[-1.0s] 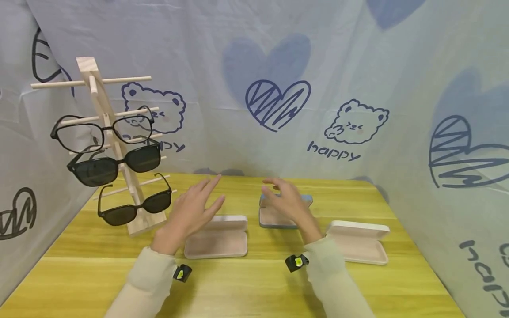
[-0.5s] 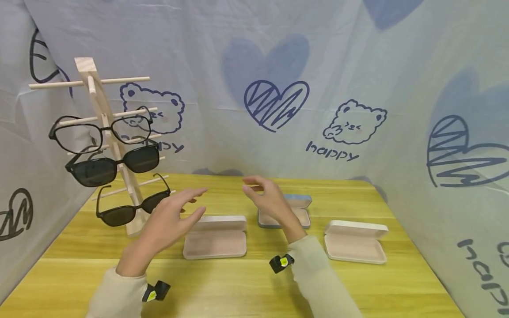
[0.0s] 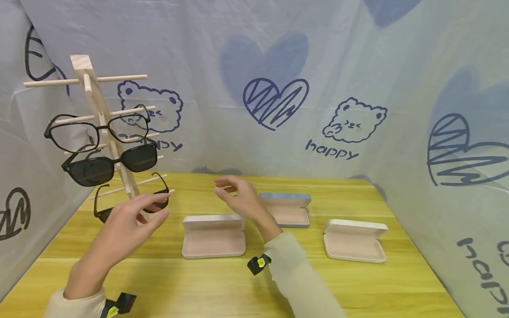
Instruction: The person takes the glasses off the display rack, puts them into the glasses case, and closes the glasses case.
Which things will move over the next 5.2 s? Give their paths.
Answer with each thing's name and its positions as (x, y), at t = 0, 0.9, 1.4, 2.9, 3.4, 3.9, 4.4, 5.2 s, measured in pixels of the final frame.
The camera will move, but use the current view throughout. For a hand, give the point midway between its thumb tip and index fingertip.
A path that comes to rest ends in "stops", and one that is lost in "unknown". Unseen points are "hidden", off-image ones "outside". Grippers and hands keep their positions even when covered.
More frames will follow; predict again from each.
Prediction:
black sunglasses: (131, 200) (131, 200) (136, 207) (152, 205) (173, 207) (200, 207) (216, 205) (227, 208)
left hand: (173, 203) (107, 206) (109, 204) (118, 212) (140, 214) (172, 208) (189, 197) (198, 197)
right hand: (215, 185) (177, 189) (169, 189) (183, 181) (200, 182) (227, 186) (242, 187) (251, 191)

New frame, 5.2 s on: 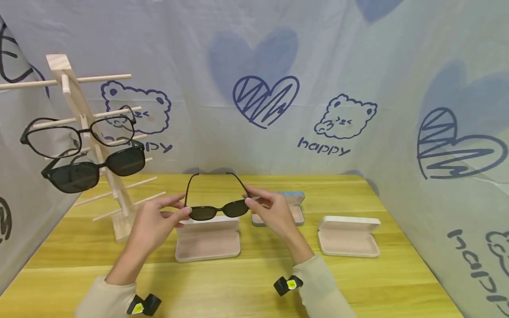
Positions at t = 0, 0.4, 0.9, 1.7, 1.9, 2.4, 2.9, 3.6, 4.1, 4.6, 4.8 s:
black sunglasses: (219, 210) (222, 211) (223, 213) (221, 214) (220, 214) (219, 214) (216, 217) (212, 226) (210, 234) (209, 238) (209, 240)
left hand: (189, 199) (194, 201) (195, 201) (194, 202) (193, 203) (195, 205) (193, 208) (190, 217) (188, 225) (188, 229) (187, 232)
right hand: (244, 191) (247, 194) (247, 196) (243, 202) (242, 202) (242, 201) (242, 203) (238, 211) (236, 221) (235, 226) (235, 228)

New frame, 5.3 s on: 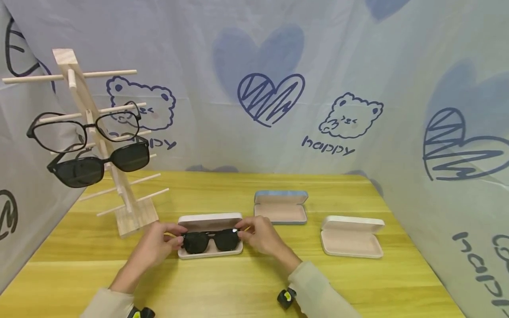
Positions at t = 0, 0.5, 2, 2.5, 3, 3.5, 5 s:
left hand: (188, 233) (186, 233) (186, 233) (183, 232) (182, 213) (186, 214) (188, 225)
right hand: (236, 228) (235, 227) (236, 226) (240, 227) (239, 219) (239, 211) (237, 217)

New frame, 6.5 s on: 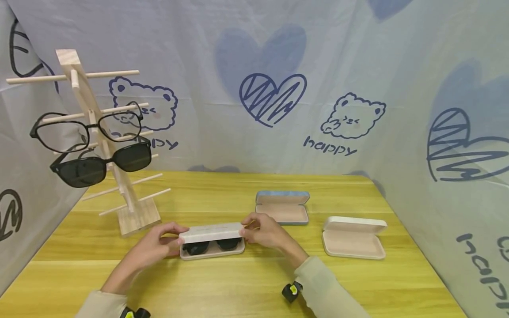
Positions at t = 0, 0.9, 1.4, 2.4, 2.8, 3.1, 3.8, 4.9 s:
left hand: (190, 234) (190, 240) (189, 241) (187, 236) (182, 224) (167, 214) (104, 180) (51, 129)
right hand: (240, 227) (241, 231) (240, 231) (240, 226) (235, 203) (224, 190) (195, 154) (137, 121)

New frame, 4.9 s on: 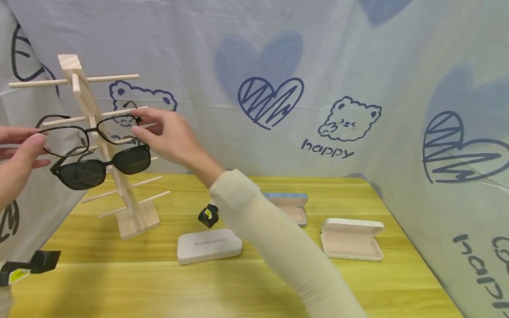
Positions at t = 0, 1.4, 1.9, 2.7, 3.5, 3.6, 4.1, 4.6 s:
black-framed clear glasses: (92, 132) (157, 164) (205, 185) (234, 208) (237, 209) (237, 210) stops
left hand: (51, 131) (112, 166) (170, 183) (205, 199) (204, 194) (205, 195) (207, 198) (211, 201)
right hand: (136, 124) (201, 144) (242, 168) (264, 191) (261, 197) (261, 199) (259, 202) (260, 203)

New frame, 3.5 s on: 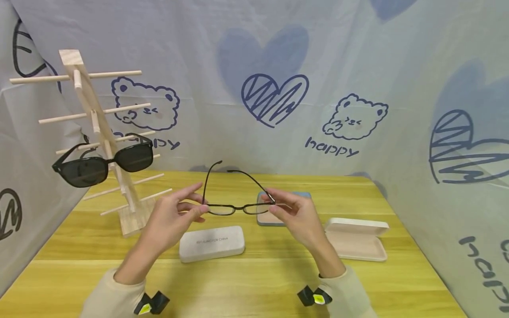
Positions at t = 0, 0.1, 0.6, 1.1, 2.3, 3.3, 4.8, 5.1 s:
black-framed clear glasses: (239, 208) (240, 209) (240, 211) (242, 212) (246, 213) (256, 212) (284, 206) (284, 209)
left hand: (206, 193) (207, 194) (210, 197) (213, 200) (222, 205) (234, 203) (260, 200) (260, 203)
right hand: (264, 197) (264, 198) (262, 201) (263, 202) (270, 203) (279, 202) (302, 201) (300, 205)

